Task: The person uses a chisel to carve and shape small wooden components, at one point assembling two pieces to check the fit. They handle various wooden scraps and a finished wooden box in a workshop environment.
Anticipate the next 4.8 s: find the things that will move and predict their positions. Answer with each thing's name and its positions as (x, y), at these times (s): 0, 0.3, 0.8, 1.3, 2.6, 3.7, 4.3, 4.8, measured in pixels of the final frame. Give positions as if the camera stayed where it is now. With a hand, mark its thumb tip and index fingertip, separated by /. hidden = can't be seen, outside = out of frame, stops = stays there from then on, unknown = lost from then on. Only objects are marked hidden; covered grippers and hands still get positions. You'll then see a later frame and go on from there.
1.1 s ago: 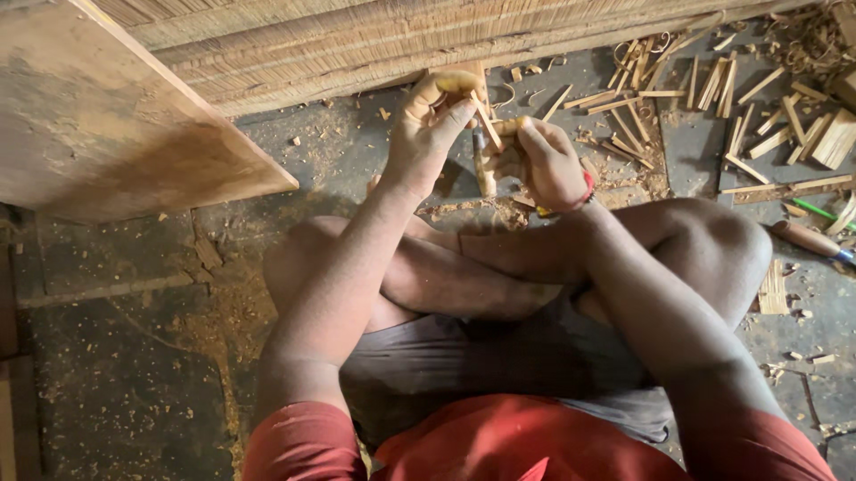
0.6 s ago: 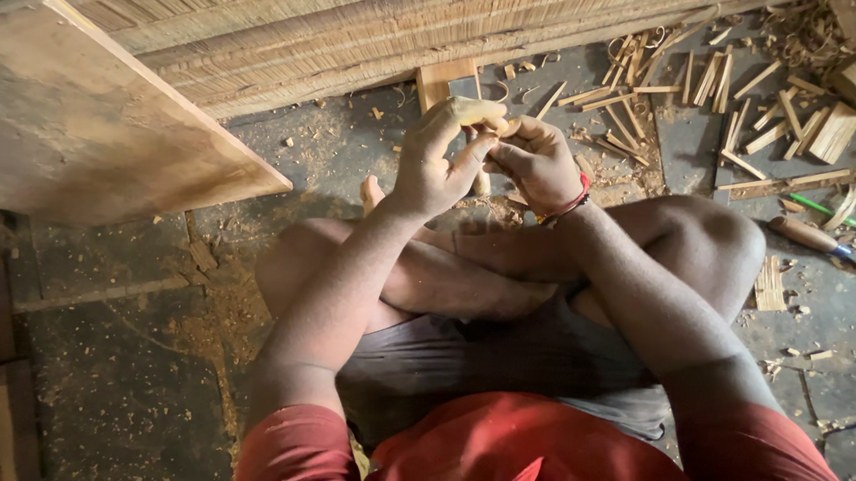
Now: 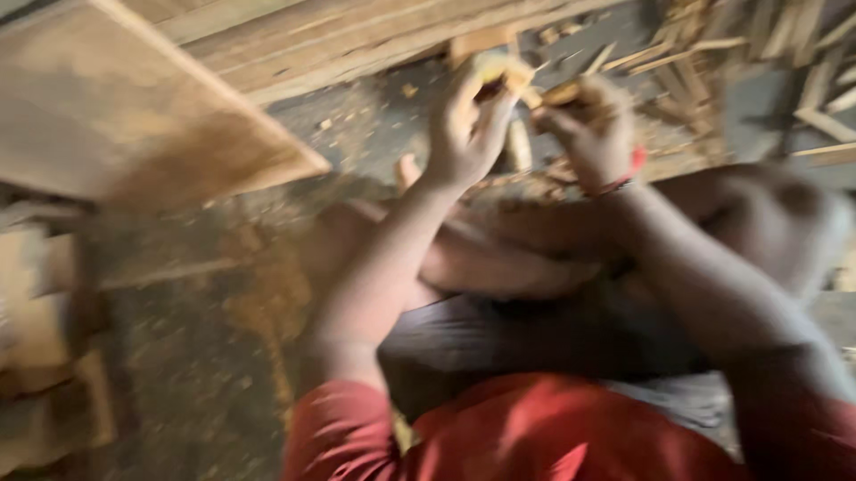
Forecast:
thin wooden stick: (524, 91) (487, 88) (500, 106) (497, 80) (497, 107) (493, 103) (489, 110) (492, 88)
left hand: (508, 89)/(513, 80) (474, 81)/(482, 68) (483, 91)/(496, 89) (481, 68)/(488, 59) (479, 90)/(492, 85) (474, 87)/(485, 85) (471, 86)/(476, 88) (489, 103)/(479, 88)
right hand: (535, 115)/(545, 99) (511, 129)/(517, 125) (513, 128)/(520, 118) (523, 119)/(530, 109) (510, 116)/(517, 111) (507, 129)/(512, 126) (489, 133)/(492, 117) (561, 117)/(582, 98)

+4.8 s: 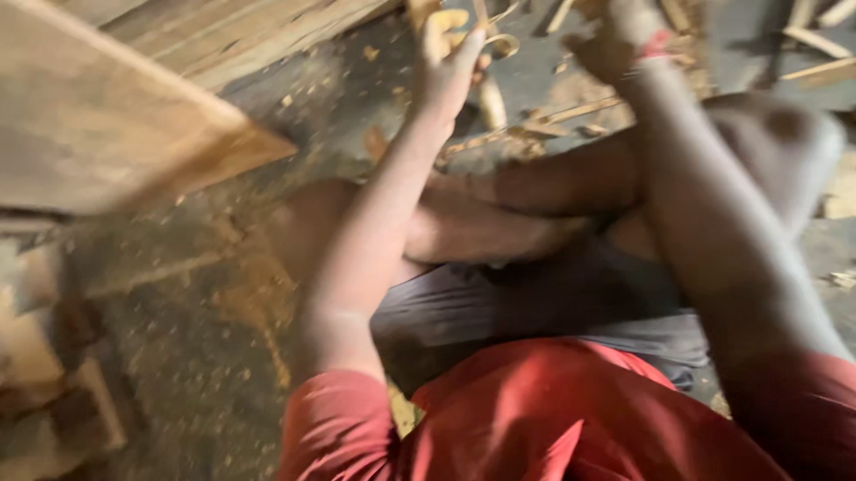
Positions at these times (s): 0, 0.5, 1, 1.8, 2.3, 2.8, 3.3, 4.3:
thin wooden stick: (480, 16) outside (475, 45) (481, 46) (495, 56) (502, 60) hidden hidden
wide chisel with wooden handle: (486, 83) (486, 83) (486, 83) (486, 83) (486, 83) (486, 83) (486, 83) (498, 62)
left hand: (480, 34)/(466, 19) (491, 36)/(482, 19) (489, 49)/(483, 28) (497, 57)/(495, 36) (511, 71)/(512, 49) (519, 79)/(522, 57) (513, 92)/(515, 71) (452, 22)/(443, 13)
right hand: (562, 38)/(583, 11) outside outside (744, 8)/(762, 1) (824, 21)/(835, 19) (804, 24)/(813, 19) outside (491, 90)/(504, 68)

